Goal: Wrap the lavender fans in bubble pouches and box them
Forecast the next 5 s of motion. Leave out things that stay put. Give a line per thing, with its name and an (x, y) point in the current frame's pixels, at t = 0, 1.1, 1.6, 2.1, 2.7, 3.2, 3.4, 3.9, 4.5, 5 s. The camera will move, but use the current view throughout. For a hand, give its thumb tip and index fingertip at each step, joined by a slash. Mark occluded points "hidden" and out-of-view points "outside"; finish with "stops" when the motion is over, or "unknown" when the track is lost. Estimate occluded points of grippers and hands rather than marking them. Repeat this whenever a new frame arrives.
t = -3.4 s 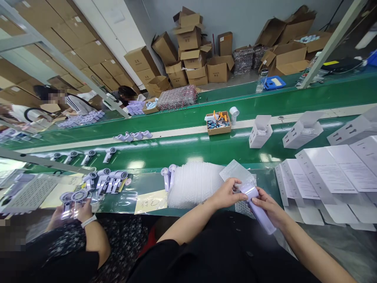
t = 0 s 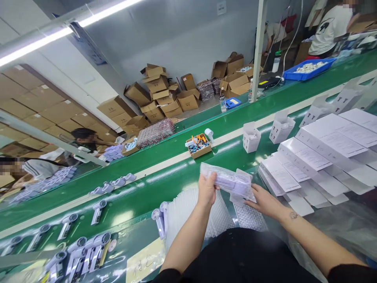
lavender handheld fan: (231, 183) (229, 172) hidden hidden hidden hidden hidden hidden hidden hidden
lavender handheld fan: hidden (150, 229) (144, 235) (141, 226) (274, 222) (273, 204) (268, 198) (255, 204) (249, 220) (246, 223)
bubble pouch: (226, 181) (229, 171) hidden hidden hidden hidden hidden hidden hidden hidden
bubble pouch: (250, 218) (250, 218) (250, 218) (250, 218) (242, 198) (243, 192) (239, 192) (234, 185) (233, 182) (242, 190)
white fan box: (240, 197) (227, 173) (231, 159) (235, 145) stops
left hand: (214, 172)/(211, 171) (218, 190)/(217, 187) (152, 238)/(143, 238) (148, 233)/(145, 235) (264, 232)/(257, 221) (252, 208)/(255, 209) (247, 207)/(250, 207) (238, 199)/(241, 201) (245, 209)/(240, 206) (235, 210)/(237, 206)
right hand: (247, 200)/(244, 192) (230, 178)/(230, 169) unknown

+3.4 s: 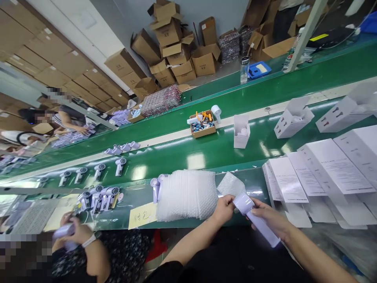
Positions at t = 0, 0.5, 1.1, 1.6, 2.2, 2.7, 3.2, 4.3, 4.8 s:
lavender handheld fan: (256, 219) (235, 225) (221, 244) (218, 241) (221, 242) (203, 250) (204, 228) (201, 189) (202, 185)
bubble pouch: (231, 186) (226, 181) (225, 179) (232, 189) (223, 204) (228, 220) (219, 213) (214, 166) (207, 167)
left hand: (235, 204)/(238, 205) (226, 197)/(228, 200) (229, 210)/(226, 204) (219, 207)/(222, 203) (225, 216)/(225, 216) (218, 217)/(219, 208) (217, 201)/(224, 203) (202, 162)/(201, 154) (199, 166)/(188, 153)
right hand: (251, 210)/(245, 197) (238, 209)/(242, 196) (230, 217)/(238, 207) (234, 212)/(235, 214) (234, 217)/(241, 220) (239, 222)/(239, 222) (267, 211)/(288, 210) (224, 184)/(223, 170) (221, 185)/(221, 166)

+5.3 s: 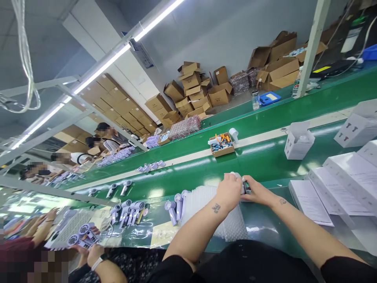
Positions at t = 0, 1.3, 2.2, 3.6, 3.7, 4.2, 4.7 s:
lavender handheld fan: (171, 211) (164, 209) (278, 233) (275, 248) (275, 252) (263, 251) (262, 247)
bubble pouch: hidden (232, 214) (243, 207) (245, 193) (249, 204) (237, 203) (247, 206)
white fan box: (244, 189) (273, 148) stops
left hand: (238, 191)/(242, 186) (170, 211)/(174, 215) (242, 234)/(240, 223) (252, 222)/(257, 222) (254, 226)/(259, 225) (248, 218)/(251, 221) (243, 224)/(243, 224)

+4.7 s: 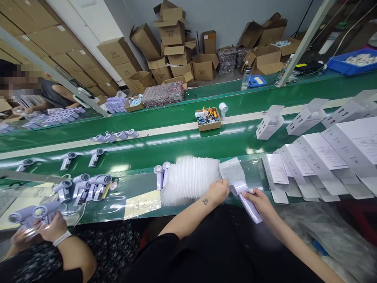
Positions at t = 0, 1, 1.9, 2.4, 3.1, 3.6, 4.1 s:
lavender handheld fan: (247, 202) (251, 191) (232, 160) (248, 173) (252, 174) hidden hidden
bubble pouch: (233, 173) (248, 190) (226, 159) (246, 172) (251, 174) hidden hidden
white fan box: hidden hidden hidden (243, 176) (248, 176) (257, 151) (266, 126)
left hand: (229, 187)/(228, 187) (245, 201)/(249, 172) (213, 158)/(210, 156) (246, 171)/(248, 170) (258, 187)/(254, 183) (160, 175)/(162, 175) (158, 175)/(160, 180)
right hand: (243, 193)/(248, 193) (262, 184)/(262, 191) (246, 165)/(237, 157) (246, 184)/(244, 167) (257, 183)/(253, 168) unknown

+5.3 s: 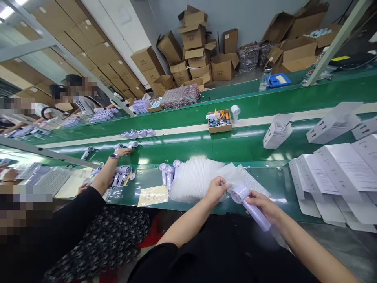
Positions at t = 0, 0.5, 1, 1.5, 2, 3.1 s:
lavender handheld fan: (250, 206) (254, 206) (250, 208) (244, 204) (254, 210) (237, 171)
bubble pouch: (229, 176) (230, 166) (238, 163) (226, 174) (252, 192) (234, 167)
left hand: (231, 185)/(227, 185) (232, 192)/(234, 191) (237, 198)/(241, 196) (237, 189)/(240, 188) (242, 201)/(248, 200) (227, 160)/(225, 161)
right hand: (245, 199)/(243, 194) (248, 197)/(249, 191) (244, 195)/(246, 187) (241, 191)/(247, 191) (261, 205)/(269, 213) (371, 183)/outside

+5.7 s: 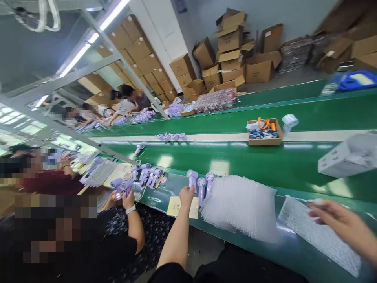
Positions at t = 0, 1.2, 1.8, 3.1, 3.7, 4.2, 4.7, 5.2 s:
lavender handheld fan: (192, 181) outside outside outside outside outside outside outside
bubble pouch: (317, 233) (317, 219) (310, 215) (336, 236) (325, 234) (307, 234) outside outside
left hand: (194, 186)/(195, 190) (330, 236)/(333, 241) (317, 249)/(315, 250) (320, 245)/(321, 244) (322, 252)/(324, 254) (326, 254)/(325, 255) (370, 282)/(346, 265) outside
right hand: (306, 212)/(305, 209) outside/(362, 254) (341, 263)/(336, 252) (347, 271)/(354, 278) (345, 273)/(346, 276) (349, 277)/outside outside outside

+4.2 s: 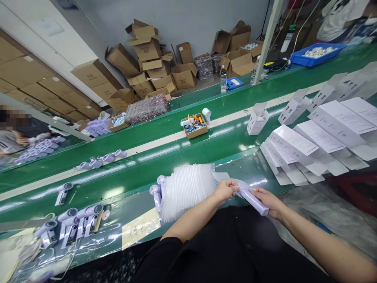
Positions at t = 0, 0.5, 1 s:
lavender handheld fan: (253, 200) (251, 190) (258, 174)
bubble pouch: (230, 182) (248, 193) (252, 174)
left hand: (239, 188)/(239, 189) (242, 186)/(237, 185) (246, 200)/(243, 157)
right hand: (248, 192)/(252, 195) (263, 188)/(268, 191) (263, 170)/(269, 173)

